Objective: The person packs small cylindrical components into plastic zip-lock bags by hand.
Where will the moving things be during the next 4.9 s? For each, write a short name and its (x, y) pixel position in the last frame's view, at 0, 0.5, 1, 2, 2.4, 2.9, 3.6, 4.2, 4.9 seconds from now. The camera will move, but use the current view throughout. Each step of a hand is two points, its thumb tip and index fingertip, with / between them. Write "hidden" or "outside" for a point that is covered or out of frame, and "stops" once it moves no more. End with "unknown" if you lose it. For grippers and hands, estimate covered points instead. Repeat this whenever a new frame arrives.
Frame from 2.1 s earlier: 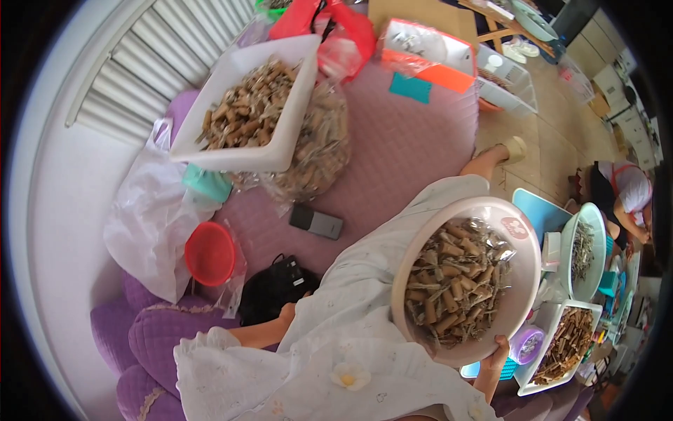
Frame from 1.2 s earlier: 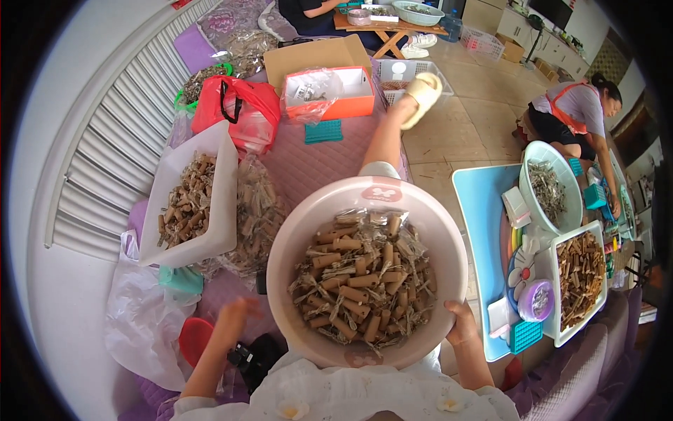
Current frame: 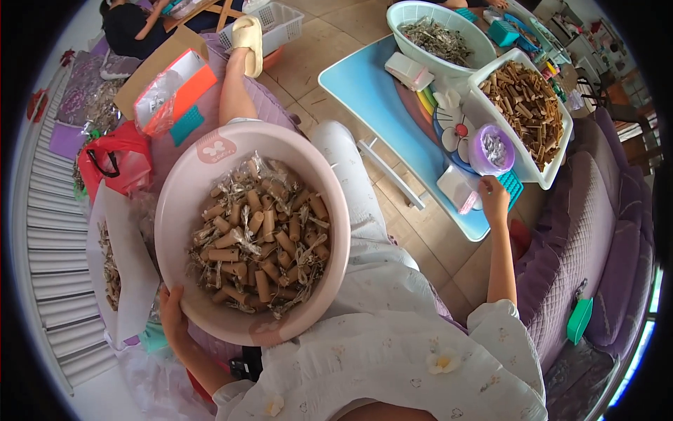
pink plastic basin: (252, 233) (256, 234) (254, 234) (217, 291) stops
brown cylinder with wire: hidden hidden hidden hidden hidden (244, 220) (238, 245) (265, 237) (264, 257)
small clear zip-lock bag: hidden (459, 183) (462, 177) (278, 322) (192, 304) (230, 346) (220, 377) (252, 289) (243, 285)
left hand: (176, 285)/(176, 274) (175, 283)/(175, 266) (170, 280)/(178, 265) (278, 311)/(293, 301) (182, 319)/(191, 310) (210, 338)/(229, 342) (200, 358)/(216, 361) (229, 288)/(237, 284) (224, 283)/(221, 271)
right hand: (481, 182)/(483, 179) (461, 179)/(470, 185) (462, 175)/(471, 176) (298, 320)/(298, 322) (245, 227)/(237, 216) (253, 243)/(251, 228) (247, 249)/(241, 240) (271, 243)/(260, 234) (269, 264)/(260, 254)

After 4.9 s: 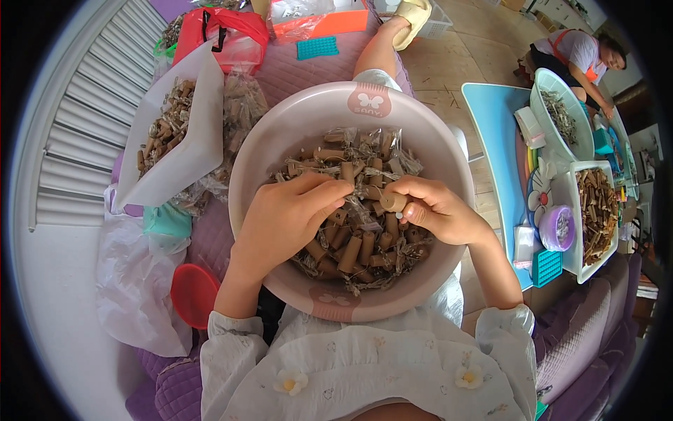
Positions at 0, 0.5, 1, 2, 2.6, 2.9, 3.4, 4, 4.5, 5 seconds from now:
brown cylinder with wire: (393, 201) (392, 209) (396, 178) (391, 237) (370, 194) (382, 191) (451, 213) (420, 200) (388, 204) (383, 199)
small clear zip-lock bag: (363, 215) (363, 224) (346, 261) (371, 223) (392, 233) (379, 241) (374, 218) (379, 207) (369, 209) (377, 202)
left hand: (341, 201)/(347, 188) (348, 209)/(347, 190) (345, 231)/(346, 226) (349, 220)/(340, 212) (361, 218)/(342, 196) (359, 218)/(341, 187) (349, 208)/(337, 174) (360, 216)/(355, 185) (367, 229)/(368, 197) (371, 223)/(370, 187)
right hand: (399, 209)/(387, 196) (401, 220)/(382, 205) (404, 191)/(391, 173) (405, 236)/(394, 225) (384, 191)/(370, 175) (385, 196)/(383, 167) (453, 226)/(473, 186) (416, 212)/(432, 174) (391, 211)/(398, 174) (382, 210)/(402, 173)

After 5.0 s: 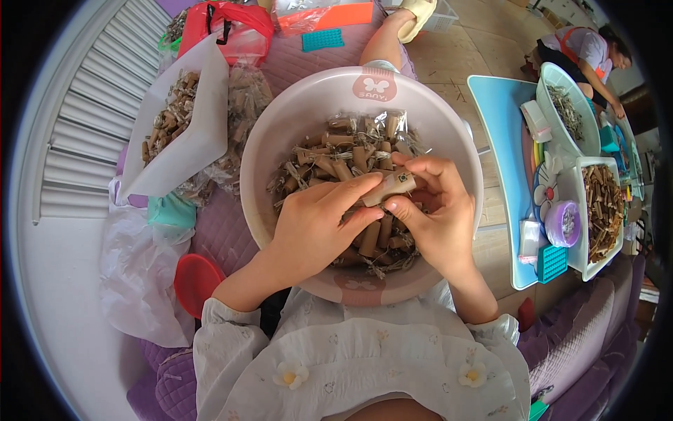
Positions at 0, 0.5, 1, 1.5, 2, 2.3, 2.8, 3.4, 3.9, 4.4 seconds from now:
brown cylinder with wire: (388, 187) (397, 213) (406, 214) (408, 201) (399, 201) (401, 204) (364, 239) (393, 212) (416, 191) (407, 216)
small clear zip-lock bag: (383, 191) (394, 214) (402, 218) (398, 210) (392, 212) (395, 211) hidden hidden (422, 195) (419, 212)
left hand: (376, 212)/(375, 175) (400, 232)/(383, 216) (408, 238)/(401, 203) (239, 241)/(209, 239) (246, 246)/(240, 250) (262, 272)/(255, 268) (623, 85)/(612, 75) (501, 317)/(504, 307) (488, 165)/(481, 131) (404, 248)/(407, 200)
right hand: (387, 199)/(407, 162) (397, 231)/(410, 194) (404, 245)/(419, 198) (404, 211)/(412, 179) (401, 217)/(404, 185) (399, 218)/(402, 187) (378, 251)/(366, 235) (399, 230)/(398, 185) (415, 214)/(456, 152) (406, 235)/(441, 155)

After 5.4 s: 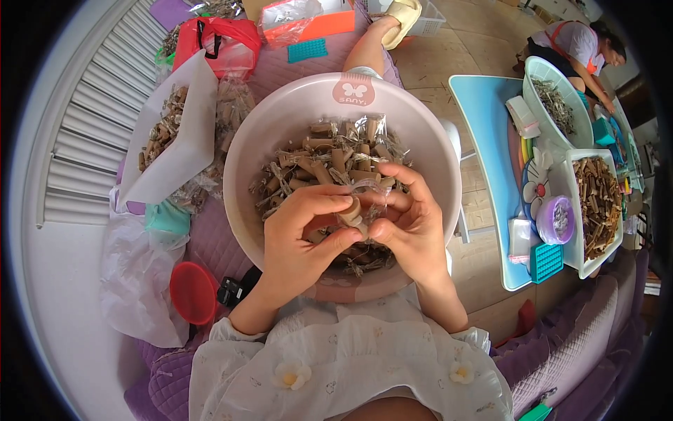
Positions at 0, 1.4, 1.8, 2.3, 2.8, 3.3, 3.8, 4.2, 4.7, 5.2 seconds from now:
brown cylinder with wire: (351, 215) (354, 227) (358, 223) (358, 228) (362, 222) (354, 225) (350, 221) (354, 227) (360, 241) hidden
small clear zip-lock bag: (364, 208) (351, 231) (356, 219) (358, 238) (367, 227) (356, 229) (352, 224) (354, 229) (360, 238) (360, 256)
left hand: (360, 237)/(350, 202) (361, 244)/(361, 207) (358, 242)/(356, 214) (354, 233)/(348, 223) (356, 231)/(351, 213) (365, 236)/(359, 201) (361, 229)/(355, 197) (348, 217)/(354, 203) (346, 216)/(345, 210) (355, 228)/(357, 221)
right hand: (368, 224)/(380, 170) (376, 223)/(380, 217) (370, 230)/(375, 207) (351, 252)/(357, 218) (363, 242)/(377, 198) (362, 244)/(365, 203) (362, 235)/(364, 206) (359, 241)/(364, 209) (366, 225)/(357, 215) (367, 235)/(363, 226)

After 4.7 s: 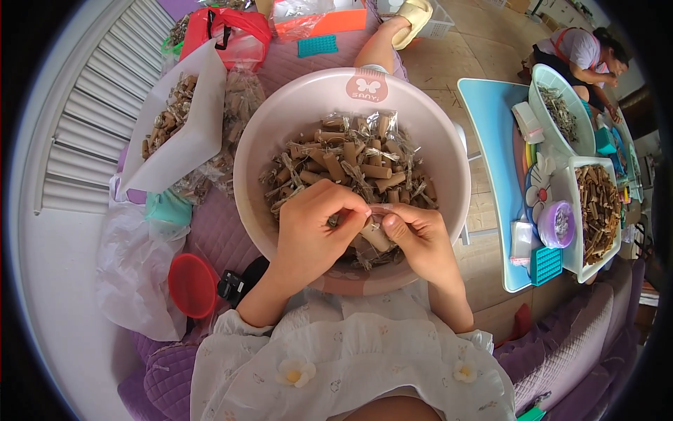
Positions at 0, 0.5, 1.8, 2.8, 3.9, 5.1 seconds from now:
brown cylinder with wire: (375, 235) hidden (390, 253) (406, 141) stops
small clear zip-lock bag: (376, 232) (377, 250) (397, 256) (403, 140) stops
small clear zip-lock bag: hidden hidden hidden (524, 221) (335, 237) (365, 257)
left hand: (360, 209)/(361, 204) (370, 221)/(373, 215) (363, 231)/(356, 235) (343, 218)/(328, 220) (350, 247)/(363, 240) (353, 240)/(365, 242)
right hand: (380, 219)/(370, 209) (380, 229)/(376, 220) (410, 225)/(401, 222) (514, 212)/(519, 201) (369, 255)/(362, 236) (449, 140)/(400, 128)

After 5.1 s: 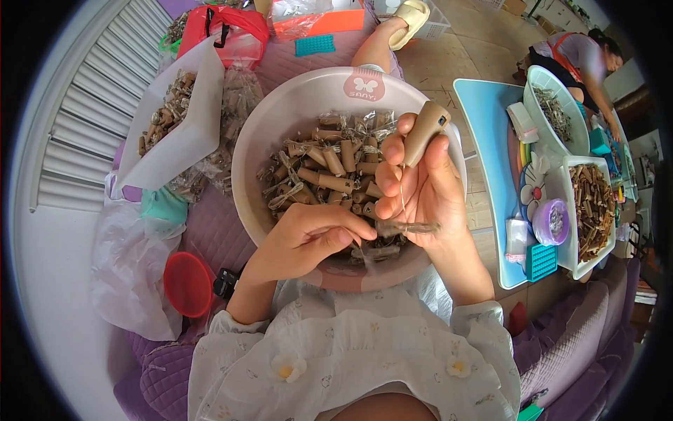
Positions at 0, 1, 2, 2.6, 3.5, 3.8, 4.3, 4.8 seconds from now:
brown cylinder with wire: (424, 133) (366, 189) (418, 217) (400, 227) (391, 249) (382, 243) (368, 238) (366, 231)
small clear zip-lock bag: (366, 250) (383, 225) (374, 214) (369, 232) (383, 251) (386, 233) (377, 232) (369, 226)
left hand: (354, 234)/(365, 236) (349, 210)/(351, 206) (356, 237)/(354, 206) (376, 247)/(373, 210) (392, 271)/(393, 235) (386, 258)/(385, 231) (384, 246)/(386, 221) (365, 247)/(351, 213)
right hand: (448, 135)/(402, 123) (368, 201)/(359, 170) (414, 234)/(432, 210) (399, 225)/(414, 212) (384, 266)/(406, 240) (379, 279)/(403, 227) (373, 259)/(385, 233) (376, 234)/(370, 210)

